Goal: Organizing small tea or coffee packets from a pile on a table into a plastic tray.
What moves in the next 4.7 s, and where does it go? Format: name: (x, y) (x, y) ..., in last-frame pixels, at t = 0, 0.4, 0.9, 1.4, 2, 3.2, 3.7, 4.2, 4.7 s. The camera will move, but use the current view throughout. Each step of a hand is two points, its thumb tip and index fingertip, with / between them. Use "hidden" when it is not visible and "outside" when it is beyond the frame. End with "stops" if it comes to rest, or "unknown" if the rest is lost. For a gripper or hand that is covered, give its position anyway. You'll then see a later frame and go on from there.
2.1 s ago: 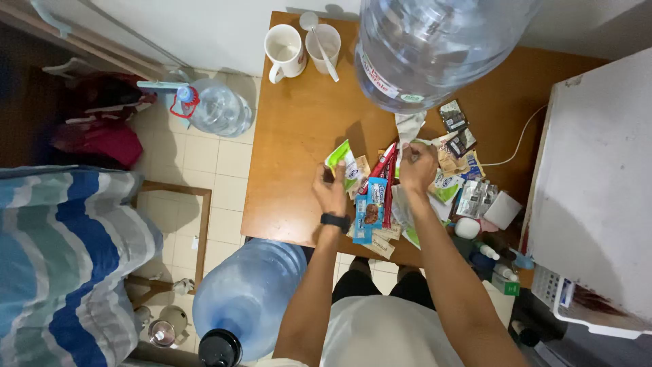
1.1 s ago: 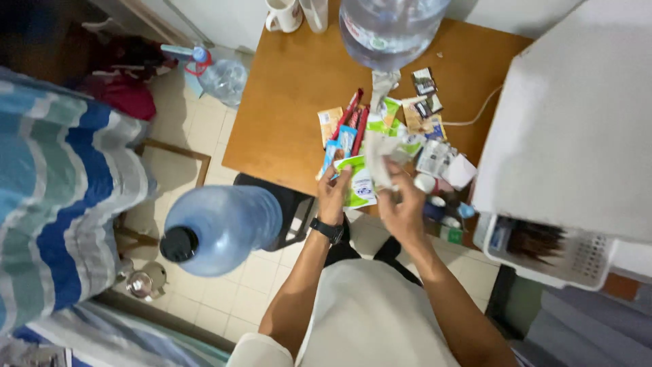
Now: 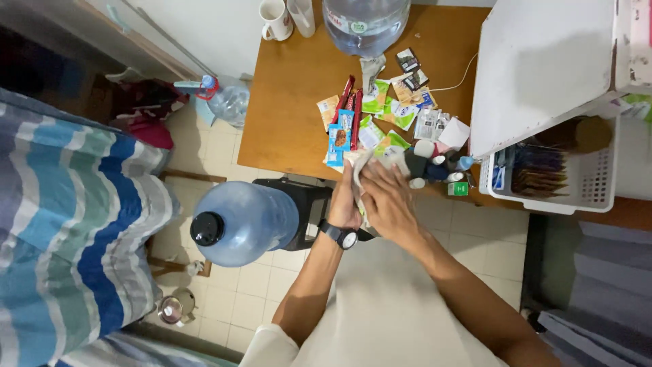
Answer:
green and white snack packet: (362, 207) (357, 175) (370, 162) (388, 168) (403, 188) (380, 183) (366, 176) (362, 181) (359, 165)
white wiping cloth: (365, 169) (377, 157) (398, 167) (418, 145) (432, 182) (401, 191) (406, 168) (388, 175) (416, 156)
left hand: (348, 154)/(366, 163) (340, 154)/(355, 155) (364, 146)/(369, 141) (380, 145)/(389, 145) (387, 168)/(399, 167) (371, 170)/(373, 165) (353, 164)/(363, 159) (346, 155)/(360, 158) (335, 151)/(350, 144)
right hand: (361, 191)/(358, 180) (370, 181)/(370, 176) (397, 161)/(393, 157) (413, 172)/(410, 155) (411, 192)/(411, 178) (398, 203)/(401, 200) (389, 187)/(389, 179) (367, 179)/(379, 195) (397, 161)/(400, 162)

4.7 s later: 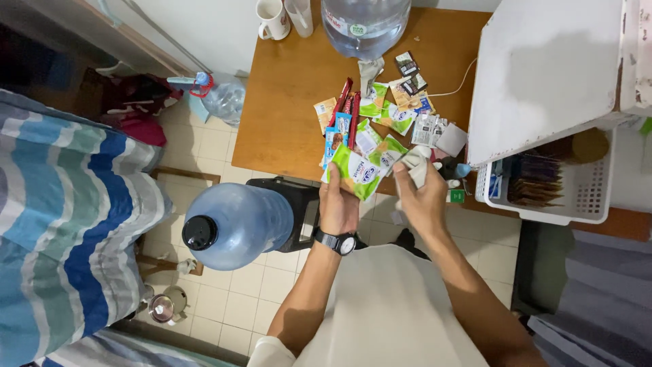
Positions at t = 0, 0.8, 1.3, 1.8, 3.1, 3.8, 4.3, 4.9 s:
green and white snack packet: (357, 172) (364, 170) (368, 162) (390, 154) (343, 171) (612, 276) outside outside
white wiping cloth: (415, 165) (377, 143) (390, 150) (421, 175) (373, 140) (381, 138) (381, 138) hidden
shallow grey plastic tray: hidden hidden hidden hidden hidden outside outside (645, 193)
left hand: (332, 158)/(348, 150) (347, 149)/(384, 164) (366, 142)/(387, 148) (378, 142)/(383, 136) (328, 159)/(333, 156) (594, 279)/(590, 266) outside (604, 196)/(551, 202)
right hand: (395, 169)/(398, 171) (368, 171)/(368, 156) (381, 189)/(382, 171) (432, 151)/(416, 158) (379, 139)/(384, 139) (626, 293)/outside outside outside

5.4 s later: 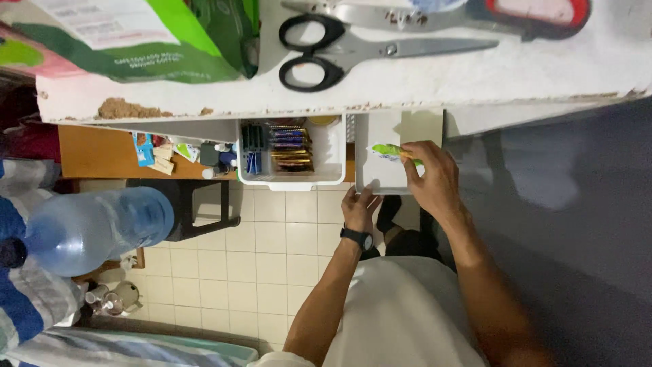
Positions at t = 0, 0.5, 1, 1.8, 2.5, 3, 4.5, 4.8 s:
green and white snack packet: (392, 154) (370, 147) (369, 147) (365, 152) (367, 149) (376, 118) hidden hidden
shallow grey plastic tray: (395, 153) (391, 161) (390, 162) (390, 161) (388, 163) (391, 156) (398, 127) (398, 127)
left hand: (371, 187)/(366, 183) (364, 216)/(360, 212) (362, 222)/(357, 217) (360, 225)/(355, 222) (357, 224)/(354, 222) (366, 195)/(362, 195) (373, 152)/(363, 155) (374, 149)/(360, 158)
right hand: (403, 156)/(402, 148) (384, 160)/(381, 155) (381, 163)/(373, 157) (376, 166)/(372, 160) (360, 172)/(360, 156) (372, 194)/(363, 185) (377, 206)/(377, 200) (379, 216)/(378, 211)

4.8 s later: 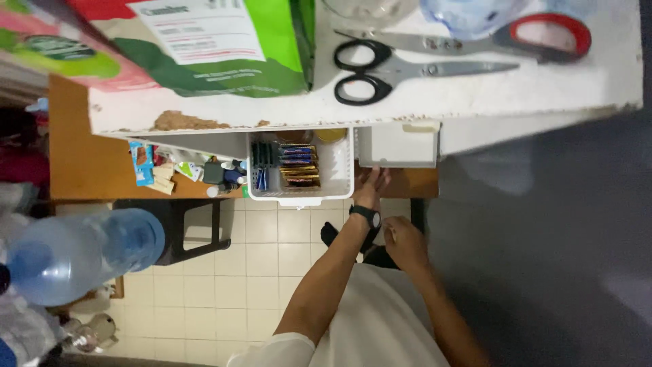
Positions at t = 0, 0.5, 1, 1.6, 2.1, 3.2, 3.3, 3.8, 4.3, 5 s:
green and white snack packet: hidden (176, 104) (176, 104) (176, 104) (176, 104) (176, 104) (176, 104) (167, 101) (153, 114) (129, 168)
white wiping cloth: hidden (173, 146) (173, 146) (173, 146) (173, 146) (173, 146) (173, 146) (173, 146) (173, 146) (150, 134)
shallow grey plastic tray: (398, 145) (405, 128) (405, 128) (405, 128) hidden hidden hidden hidden hidden hidden
left hand: (379, 165)/(363, 175) (330, 235)/(331, 228) (218, 247)/(220, 240) (175, 224)/(178, 217) (132, 176)/(130, 168) (141, 135)/(141, 133) (139, 134)/(138, 130) (129, 134)/(127, 129) (152, 114)/(156, 113) (124, 171)/(117, 168)
right hand: (387, 228)/(385, 224) (350, 242)/(348, 235) (235, 259)/(236, 250) (179, 225)/(182, 221) (153, 165)/(152, 160) (131, 122)/(129, 118) (148, 112)/(151, 103) (166, 112)/(168, 112) (150, 112)/(155, 111) (157, 139)/(159, 140)

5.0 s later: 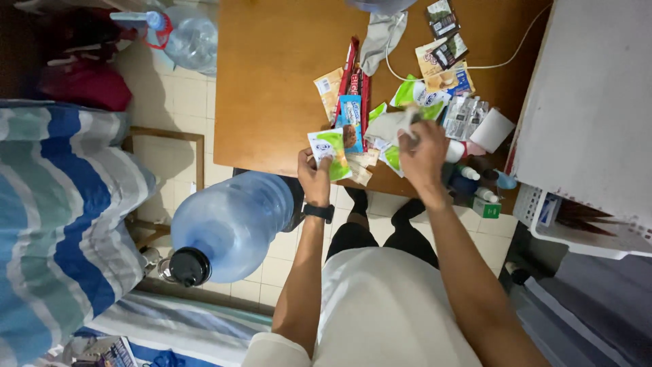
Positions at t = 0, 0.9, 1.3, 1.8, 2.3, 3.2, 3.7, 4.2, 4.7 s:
green and white snack packet: (330, 153) (394, 226) (400, 245) (423, 257) (429, 216) (394, 214) (402, 218) (393, 242) (395, 228)
white wiping cloth: (392, 125) (408, 208) (428, 220) (438, 237) (408, 275) (416, 215) (385, 209) (400, 225) (411, 208)
left hand: (328, 158)/(317, 151) (383, 213)/(386, 202) (388, 219)/(413, 210) (426, 243)/(432, 233) (407, 201)/(449, 199) (379, 192)/(397, 176) (392, 208)/(395, 189) (388, 201)/(426, 194) (374, 203)/(403, 185)
right hand: (400, 133)/(406, 136) (418, 213)/(408, 206) (416, 251)/(409, 226) (445, 223)/(437, 222) (426, 279)/(409, 274) (412, 236)/(400, 223) (404, 226)/(408, 197) (402, 252)/(389, 228) (414, 220)/(409, 207)

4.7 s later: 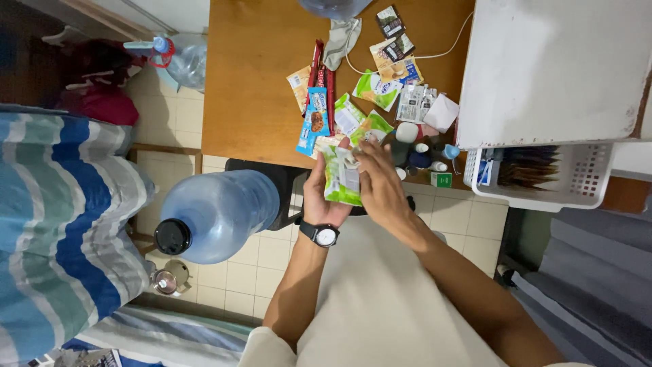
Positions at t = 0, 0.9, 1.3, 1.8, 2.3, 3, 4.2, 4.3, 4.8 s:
green and white snack packet: (343, 176) (344, 167) (334, 173) (324, 173) (312, 148) (310, 135) outside outside outside
white wiping cloth: (356, 157) (385, 162) (351, 155) (335, 161) (320, 136) (346, 107) (384, 133) stops
left hand: (320, 149)/(348, 138) (343, 159)/(341, 152) (340, 165)/(339, 157) (336, 169)/(332, 160) (308, 141)/(314, 137) (290, 128)/(301, 123) (588, 269)/(571, 258) (601, 248)/(578, 238) outside/(594, 170)
right hand: (360, 169)/(353, 156) (359, 165)/(373, 167) (351, 162)/(340, 145) (335, 162)/(328, 147) (307, 129)/(314, 107) (352, 103)/(351, 100) outside outside outside

